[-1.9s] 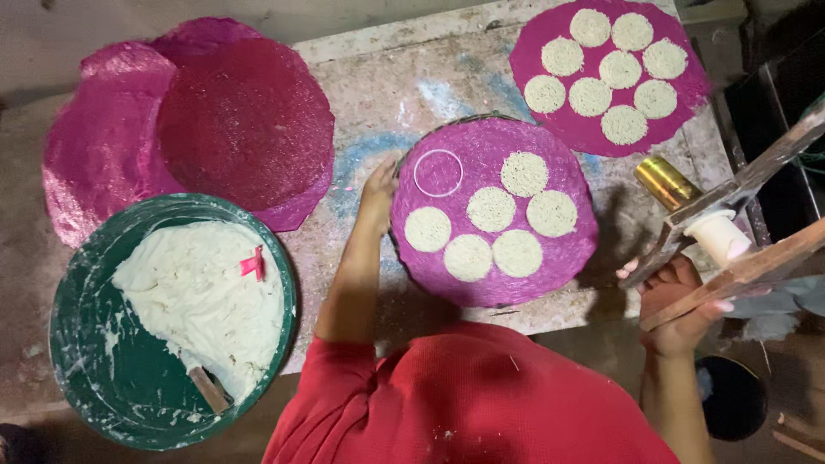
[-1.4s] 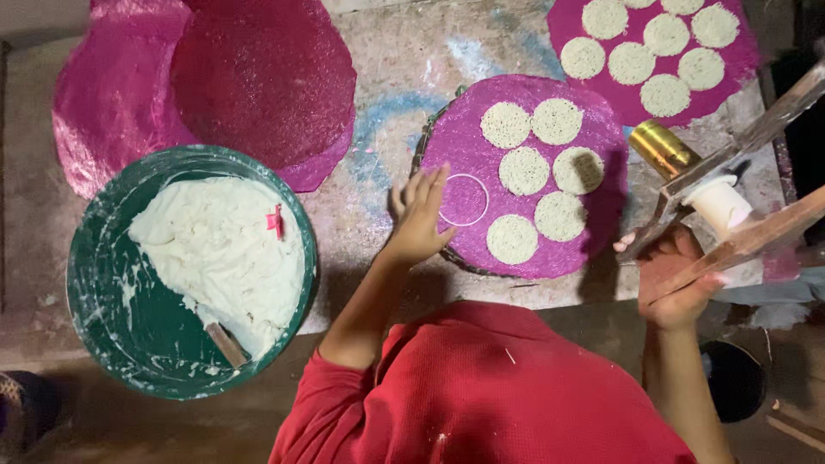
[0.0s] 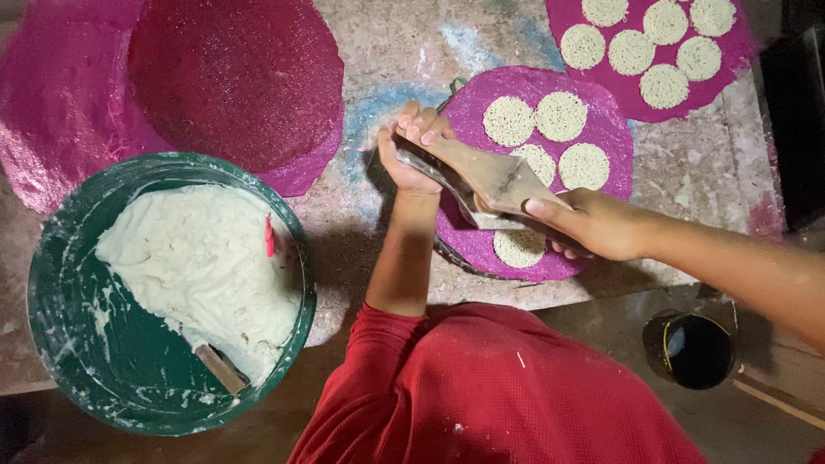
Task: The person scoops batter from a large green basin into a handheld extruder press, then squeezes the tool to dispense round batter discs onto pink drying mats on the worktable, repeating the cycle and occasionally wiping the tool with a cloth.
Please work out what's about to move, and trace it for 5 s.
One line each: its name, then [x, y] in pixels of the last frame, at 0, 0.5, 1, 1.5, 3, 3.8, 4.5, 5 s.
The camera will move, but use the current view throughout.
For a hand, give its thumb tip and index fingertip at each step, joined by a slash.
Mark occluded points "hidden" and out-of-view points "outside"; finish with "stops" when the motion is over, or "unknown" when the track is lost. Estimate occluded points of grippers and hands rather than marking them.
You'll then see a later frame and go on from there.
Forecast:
wooden extruder press with brass barrel: [490, 184] [500, 162] [511, 163] [492, 165] [485, 113] [468, 102] [491, 149] [392, 461]
left hand: [391, 125]/[404, 129] [406, 95]/[418, 101] [417, 101]/[432, 105] [403, 97]/[430, 98] [353, 56]/[391, 65] [343, 44]/[376, 68] [513, 187]/[517, 139] [367, 444]/[380, 422]
right hand: [535, 201]/[561, 246] [536, 190]/[552, 209] [547, 187]/[575, 225] [534, 195]/[533, 194] [531, 112]/[549, 162] [504, 106]/[519, 121] [578, 196]/[602, 132] outside/[465, 438]

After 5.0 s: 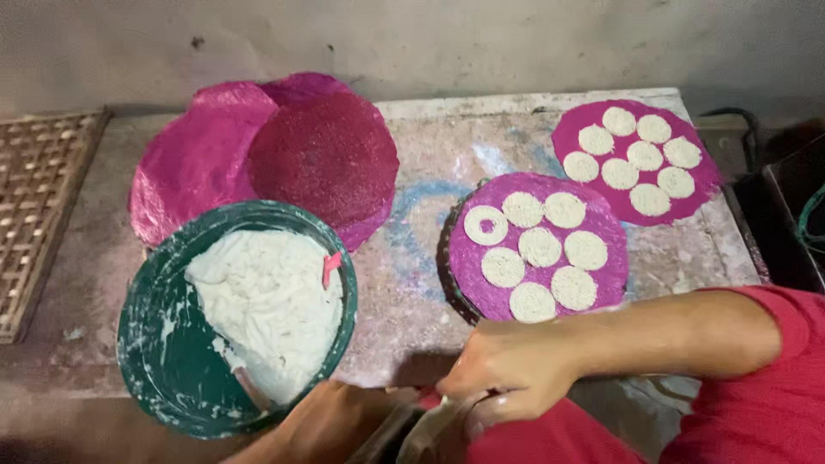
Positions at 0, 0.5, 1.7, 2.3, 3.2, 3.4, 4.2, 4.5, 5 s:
wooden extruder press with brass barrel: [419, 432] [187, 352] [105, 351] [208, 309] [155, 315] [156, 304] [105, 299] [122, 294] [270, 260]
small wooden spatula: [254, 391] hidden [253, 330] [234, 282] [177, 272] [182, 284] [236, 283] [230, 291] [242, 320]
left hand: [396, 426]/[408, 413] [259, 392]/[264, 371] [138, 343]/[92, 339] [227, 325]/[196, 289] [179, 310]/[136, 276] [179, 299]/[141, 268] [150, 293]/[116, 281] [149, 292]/[102, 279] [297, 320]/[312, 296]
right hand: [482, 437]/[484, 405] [269, 245]/[243, 252] [275, 340]/[279, 336] [237, 285]/[255, 280] [232, 261]/[226, 253] [201, 278]/[196, 269] [237, 294]/[214, 278] [235, 300]/[211, 286] [296, 226]/[291, 157]

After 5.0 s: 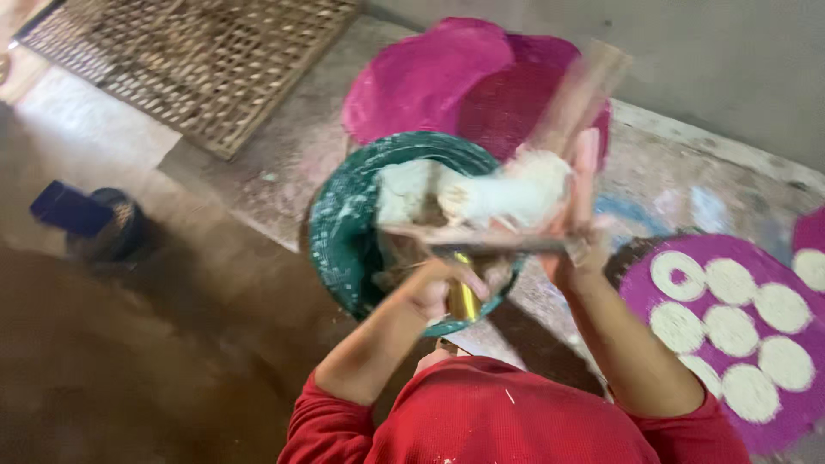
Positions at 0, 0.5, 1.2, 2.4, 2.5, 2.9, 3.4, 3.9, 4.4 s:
wooden extruder press with brass barrel: [496, 226] [640, 384] [765, 328] [754, 285] [785, 295] outside outside [792, 248] [551, 170]
white plastic ring mold: [678, 276] [678, 276] [678, 276] [691, 293] [698, 293] [699, 293] [701, 295] [610, 270] [533, 317]
small wooden spatula: [410, 251] [406, 282] stops
left hand: [473, 285]/[491, 270] [664, 412]/[660, 394] [748, 175]/[806, 196] [693, 267]/[692, 256] [689, 284]/[694, 263] [661, 309]/[698, 298] [673, 322]/[721, 266] [602, 300]/[603, 231] [534, 345]/[532, 283]
right hand: [585, 221]/[588, 147] outside/[784, 462] outside/[807, 394] outside/[796, 357] outside/[801, 360] outside outside [811, 305]/[769, 303] [556, 191]/[588, 178]

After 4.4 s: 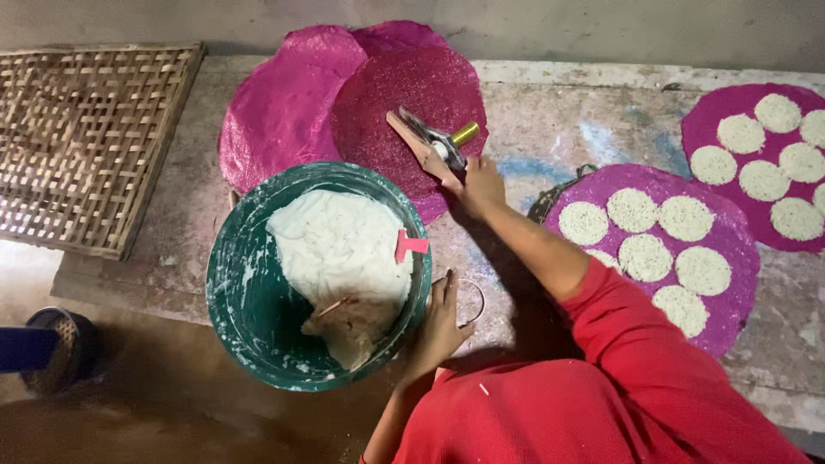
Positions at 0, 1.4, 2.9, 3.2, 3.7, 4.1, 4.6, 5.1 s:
wooden extruder press with brass barrel: [438, 148] [445, 171] [445, 171] [445, 171] [445, 171] [453, 160] [449, 148] [676, 161]
round purple-pink mat with batter discs: [651, 258] [642, 281] [806, 313] outside outside outside stops
left hand: [474, 326]/[451, 270] [545, 295]/[541, 268] [774, 253]/[758, 241] outside [786, 215]/[775, 195] [532, 211]/[527, 196] [475, 241]/[466, 223] [465, 162]/[464, 157]
right hand: [437, 176]/[463, 151] [725, 247]/[742, 227] outside outside outside [681, 265]/[681, 254] [459, 189]/[480, 156] [682, 239]/[678, 207]

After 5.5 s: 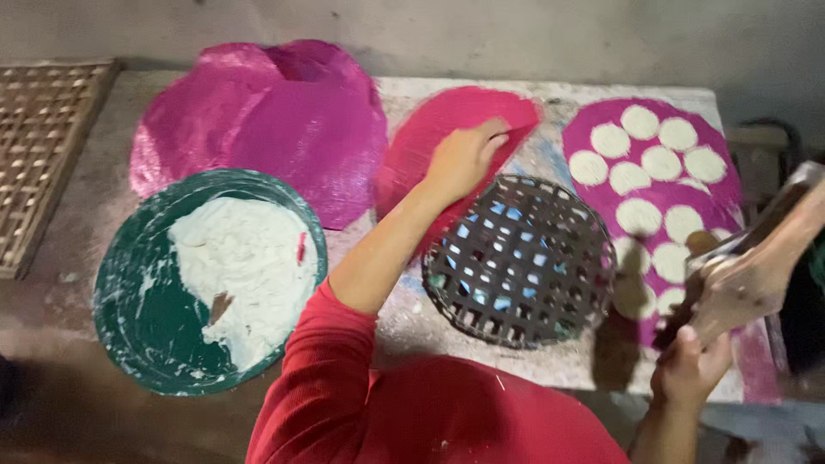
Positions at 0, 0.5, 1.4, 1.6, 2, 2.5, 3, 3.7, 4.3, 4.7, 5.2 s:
wooden extruder press with brass barrel: [741, 271] [802, 340] [643, 262] [620, 251] [593, 258] [484, 271] [455, 242] [458, 241] [401, 269] [255, 392] [163, 291]
white plastic ring mold: hidden hidden [368, 305] [365, 305] [459, 266] [454, 256] [449, 246] stops
round dark red mesh mat: [451, 161] [541, 257] [516, 248] stops
left hand: [493, 136]/[495, 128] [455, 186]/[450, 180] [361, 297]/[357, 284] [354, 290]/[344, 283] [441, 254]/[435, 249] [384, 191]/[422, 200] [369, 194]/[391, 207] [378, 184]/[396, 201] [411, 281]/[418, 275] [264, 367]/[295, 344] [120, 347]/[154, 321]
right hand: [686, 335]/[688, 319] [736, 387]/[744, 362] [647, 332]/[607, 296] [626, 323]/[591, 284] [620, 326]/[571, 306] [535, 272]/[529, 318] [489, 246]/[524, 290] [493, 247]/[511, 272] [474, 295]/[506, 243] [296, 354]/[324, 333] [277, 203]/[242, 202]

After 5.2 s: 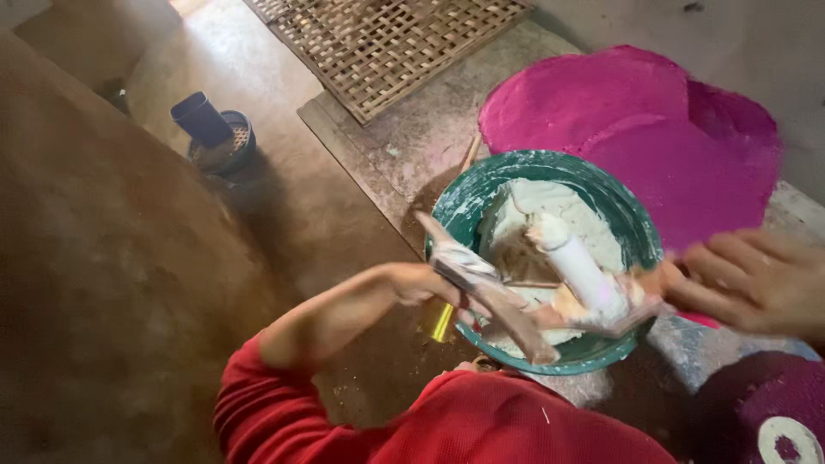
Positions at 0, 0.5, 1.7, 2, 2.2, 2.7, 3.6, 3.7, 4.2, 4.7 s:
wooden extruder press with brass barrel: [522, 286] [431, 206] [522, 279] [535, 298] [510, 260] [505, 256] [499, 212] [506, 212] [493, 231] [507, 192]
small wooden spatula: [528, 284] [520, 290] [612, 300] [561, 320] [580, 296] [562, 284] [563, 273] [580, 256] [628, 215] [565, 231]
left hand: [465, 304]/[490, 299] [437, 231]/[433, 218] [533, 295]/[540, 248] [545, 325]/[558, 278] [529, 293]/[532, 253] [523, 282]/[532, 238] [524, 237]/[491, 175] [530, 241]/[496, 178] [470, 273]/[489, 242] [520, 245]/[523, 222]
right hand: [693, 303]/[659, 274] [505, 262]/[527, 228] [641, 314]/[640, 310] [588, 335]/[582, 322] [662, 337]/[643, 316] [647, 326]/[637, 309] [576, 299]/[572, 269] [585, 287]/[582, 255] [660, 245]/[652, 211] [577, 257]/[581, 225]

